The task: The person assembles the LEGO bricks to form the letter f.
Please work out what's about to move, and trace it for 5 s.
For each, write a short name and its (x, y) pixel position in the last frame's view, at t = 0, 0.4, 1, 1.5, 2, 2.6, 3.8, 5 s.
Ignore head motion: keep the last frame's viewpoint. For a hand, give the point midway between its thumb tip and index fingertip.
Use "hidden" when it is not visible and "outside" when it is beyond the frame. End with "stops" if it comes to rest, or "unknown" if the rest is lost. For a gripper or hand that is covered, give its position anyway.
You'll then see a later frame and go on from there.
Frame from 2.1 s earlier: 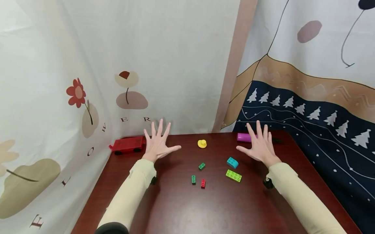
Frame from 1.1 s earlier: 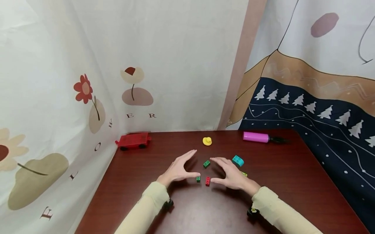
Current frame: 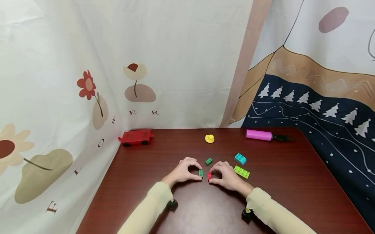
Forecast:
small red LEGO brick: (209, 175) (206, 169) (202, 171) stops
lime green LEGO plate: (242, 172) (242, 172) (242, 172) (242, 172) (242, 172) (242, 172) (240, 171) (205, 167)
right hand: (204, 178) (200, 170) (196, 172) (194, 171) (194, 172) (196, 173) (233, 172) (198, 168)

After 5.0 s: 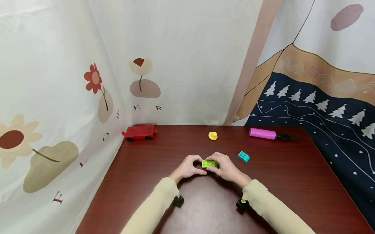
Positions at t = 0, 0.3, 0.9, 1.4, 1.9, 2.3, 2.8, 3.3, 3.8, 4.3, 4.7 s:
right hand: (201, 165) (198, 166) (198, 165) (198, 166) (197, 166) (197, 166) (199, 166) (203, 160) (208, 157) (206, 157) (208, 153)

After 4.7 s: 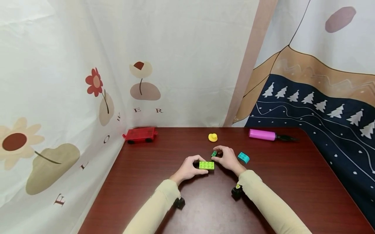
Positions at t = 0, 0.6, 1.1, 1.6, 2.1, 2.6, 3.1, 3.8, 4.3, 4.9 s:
small green LEGO brick: (214, 153) (209, 156) (207, 159) stops
right hand: (207, 154) (203, 156) (200, 160) (200, 162) (198, 163) (197, 163) (197, 163) (199, 163) (200, 163) (209, 158)

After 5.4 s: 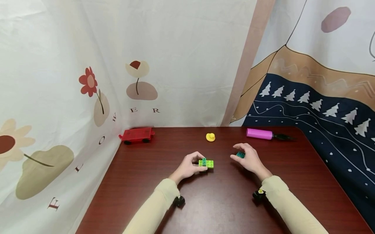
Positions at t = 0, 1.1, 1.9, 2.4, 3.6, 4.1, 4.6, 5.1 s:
teal curved LEGO brick: (240, 155) (242, 155) (230, 151) (216, 154) (208, 160) (208, 160) (209, 159) (211, 152)
left hand: (201, 165) (202, 165) (202, 165) (202, 165) (201, 165) (201, 166) (202, 165) (202, 156)
right hand: (227, 152) (234, 155) (222, 150) (207, 155) (199, 160) (199, 161) (200, 159) (205, 154)

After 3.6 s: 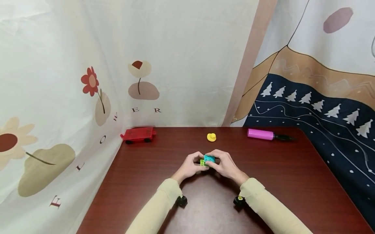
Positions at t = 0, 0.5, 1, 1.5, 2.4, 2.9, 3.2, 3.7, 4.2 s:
lime green LEGO plate: (204, 163) (203, 163) (204, 163) (210, 159) (213, 154) stops
teal curved LEGO brick: (209, 159) (209, 159) (210, 159) (212, 151) (215, 148) stops
left hand: (202, 165) (202, 165) (203, 165) (203, 156) (208, 155) stops
right hand: (200, 160) (199, 161) (200, 159) (206, 154) (211, 150) stops

